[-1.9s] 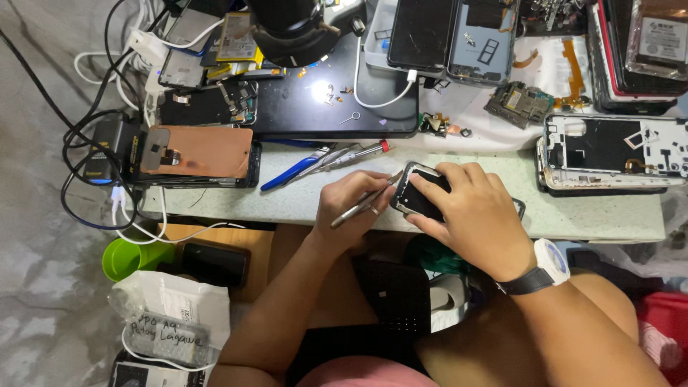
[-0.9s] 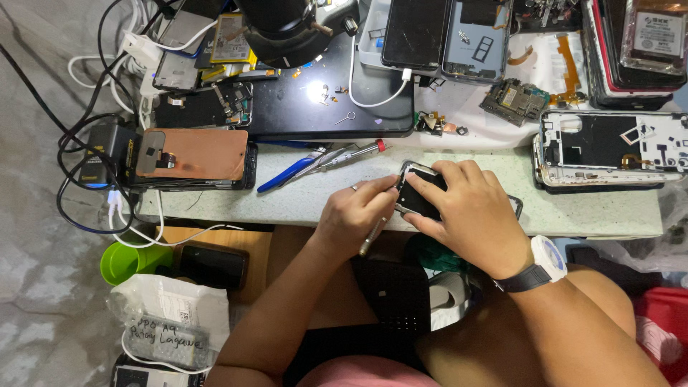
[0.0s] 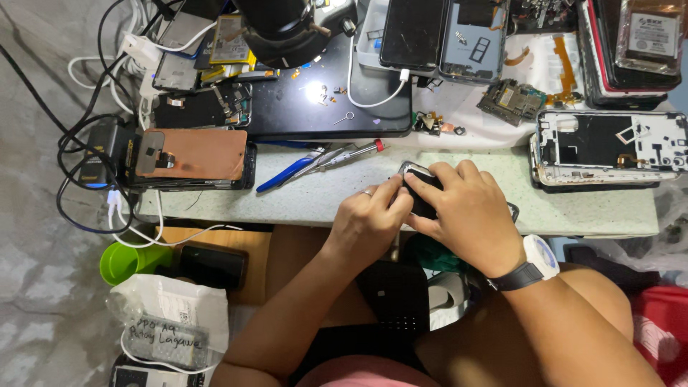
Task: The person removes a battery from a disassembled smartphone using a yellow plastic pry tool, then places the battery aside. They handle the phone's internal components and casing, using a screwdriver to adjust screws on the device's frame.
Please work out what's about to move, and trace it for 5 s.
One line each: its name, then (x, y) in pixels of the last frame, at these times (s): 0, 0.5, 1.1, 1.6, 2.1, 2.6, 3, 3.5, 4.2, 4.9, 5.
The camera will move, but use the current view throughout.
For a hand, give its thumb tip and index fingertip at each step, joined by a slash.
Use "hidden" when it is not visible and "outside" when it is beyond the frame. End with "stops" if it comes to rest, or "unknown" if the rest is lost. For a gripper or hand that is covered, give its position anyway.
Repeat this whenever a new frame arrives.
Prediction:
silver craft knife: (397, 241) (389, 229) (389, 233) (386, 232) (383, 221) (382, 225) (378, 220) (370, 214) (373, 194) (312, 216) (311, 213)
left hand: (398, 206)/(400, 194) (396, 204)/(402, 186) (395, 201)/(400, 189) (395, 206)/(400, 189) (392, 199)/(399, 183) (391, 202)/(398, 188) (391, 199)/(397, 185) (378, 181)/(383, 163) (370, 173)/(370, 173) (340, 177)/(326, 177) (332, 188)/(312, 170)
right hand: (410, 220)/(408, 177) (408, 222)/(410, 178) (410, 220)/(410, 180) (409, 219)/(411, 179) (411, 218)/(409, 178) (410, 218)/(409, 178) (411, 220)/(410, 180) (414, 221)/(403, 182) (415, 226)/(397, 186) (413, 230)/(395, 195) (411, 228)/(395, 194)

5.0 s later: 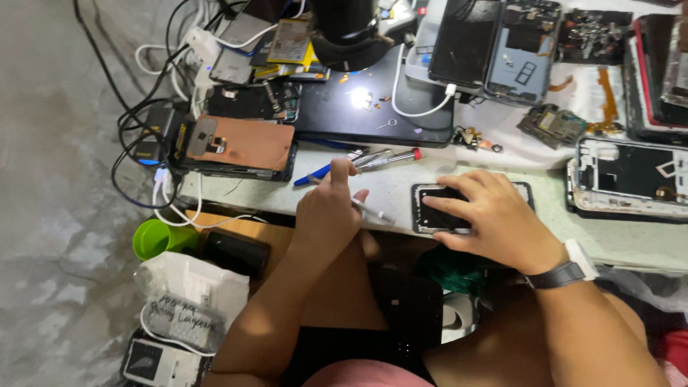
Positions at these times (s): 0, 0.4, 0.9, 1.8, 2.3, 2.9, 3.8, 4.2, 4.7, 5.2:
disassembled phone frame: (471, 209) (467, 202) (484, 201) (484, 201) (484, 201) (484, 201) (471, 213) (471, 215) stops
silver craft knife: (359, 205) (393, 184) (392, 178) stops
thin metal pry tool: (365, 158) (364, 160) (363, 161) (359, 149) (381, 181) (454, 191) (386, 228) (395, 237) (402, 236) (398, 224)
left hand: (366, 191)/(351, 171) (380, 177)/(375, 169) (343, 174)/(346, 173) (370, 154)/(364, 145) (365, 160)/(368, 152) (427, 188)/(438, 173) (407, 208)/(407, 205) (411, 216)/(414, 207) (416, 212)/(415, 206) (412, 204)/(416, 196)
right hand: (440, 237)/(428, 202) (436, 237)/(422, 199) (395, 232)/(386, 204) (395, 190)/(388, 185) (403, 197)/(399, 174) (460, 233)/(462, 216) (429, 236)/(436, 196) (426, 236)/(433, 195) (426, 236)/(432, 197) (427, 239)/(429, 200)

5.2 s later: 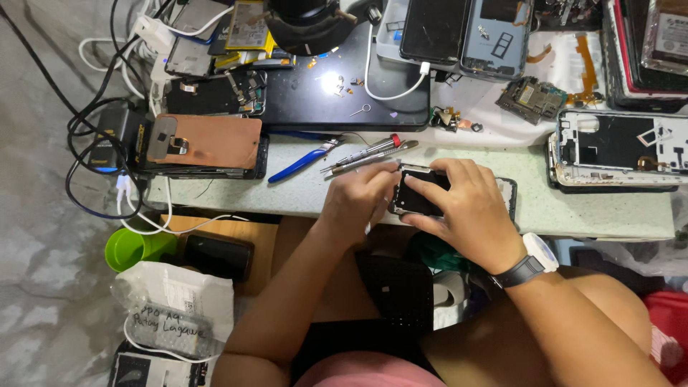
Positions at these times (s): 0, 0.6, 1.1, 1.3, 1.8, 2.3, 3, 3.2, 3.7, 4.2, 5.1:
disassembled phone frame: (451, 195) (452, 193) (452, 192) (454, 193) (460, 179) (459, 181) (454, 185) stops
thin metal pry tool: (375, 210) (367, 214) (367, 214) (371, 212) (372, 227) (372, 229) (368, 243) stops
left hand: (392, 185)/(396, 176) (383, 197)/(389, 187) (384, 194)/(389, 186) (384, 196)/(387, 184) (381, 209)/(395, 194) (379, 215)/(397, 195) (383, 223)/(396, 209) (386, 217)/(394, 207) (376, 225)/(394, 209) (384, 224)/(396, 212) (387, 218)/(396, 210)
right hand: (409, 220)/(409, 180) (410, 220)/(410, 180) (410, 219)/(410, 178) (412, 220)/(411, 179) (429, 224)/(414, 190) (438, 224)/(416, 201) (448, 232)/(419, 215) stops

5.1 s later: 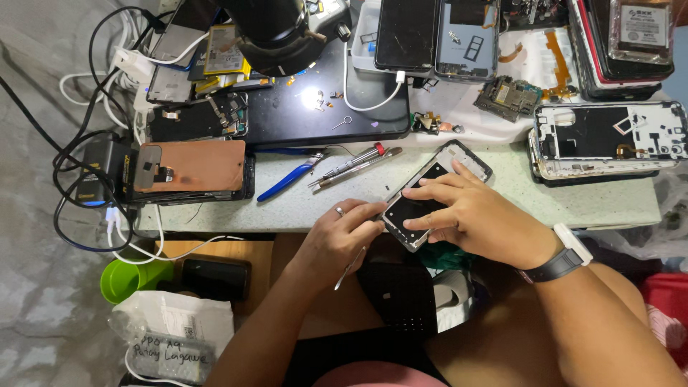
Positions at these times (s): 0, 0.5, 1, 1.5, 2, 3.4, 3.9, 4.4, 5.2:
thin metal pry tool: (354, 260) (360, 248) (363, 250) (359, 237) (353, 205) (364, 244) (358, 244) (359, 242) (364, 243)
left hand: (373, 234)/(380, 226) (377, 226)/(384, 218) (380, 226)/(390, 218) (384, 212)/(385, 210) (386, 204)/(381, 201) (392, 225)/(392, 221) stops
right hand: (434, 244)/(406, 231) (431, 243)/(404, 229) (434, 243)/(407, 230) (433, 242)/(407, 230) (416, 231)/(410, 207) (403, 191)/(401, 190) (434, 177)/(442, 176) (428, 199)/(430, 192) (401, 196)/(400, 192)

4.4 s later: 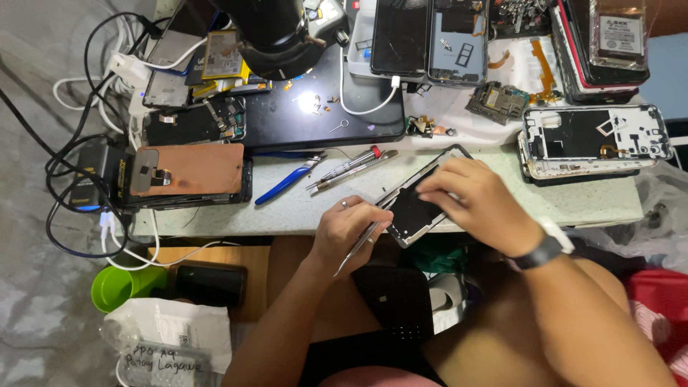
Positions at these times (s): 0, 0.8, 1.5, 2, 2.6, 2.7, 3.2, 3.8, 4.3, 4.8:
thin metal pry tool: (359, 242) (364, 242) (339, 221) (355, 239) (357, 250) (356, 251) (360, 262) (361, 265) stops
left hand: (387, 221)/(386, 218) (389, 223)/(387, 219) (370, 207)/(363, 202) (377, 216)/(373, 215) (378, 218)/(376, 218) (377, 220)/(375, 218) (382, 227)/(379, 226) (383, 227)/(381, 224) stops
right hand: (425, 198)/(427, 191) (399, 196)/(397, 192) (448, 240)/(466, 233) (410, 231)/(409, 184) (409, 232)/(403, 183) (409, 234)/(402, 185) (409, 244)/(393, 198) unknown

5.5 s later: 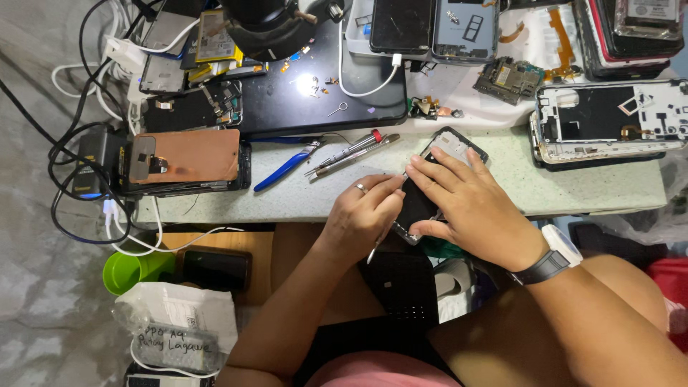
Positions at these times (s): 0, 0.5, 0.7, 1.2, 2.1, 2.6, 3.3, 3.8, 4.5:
thin metal pry tool: (381, 235) (378, 238) (368, 250) (373, 246) (365, 262) (371, 253) (374, 249) (368, 263) (387, 234)
left hand: (399, 199)/(393, 201) (398, 204)/(393, 202) (387, 217)/(388, 207) (392, 209)/(393, 200) (383, 226)/(382, 217) (389, 220)/(390, 210) (390, 215)/(391, 205) (384, 227)/(386, 217) (400, 205)/(397, 203)
right hand: (412, 236)/(410, 166) (411, 235)/(408, 166) (412, 235)/(407, 168) (413, 236)/(401, 172) (411, 238)/(397, 184) (412, 239)/(397, 188) (410, 242)/(402, 181) (410, 243)/(401, 176) (411, 245)/(408, 167)

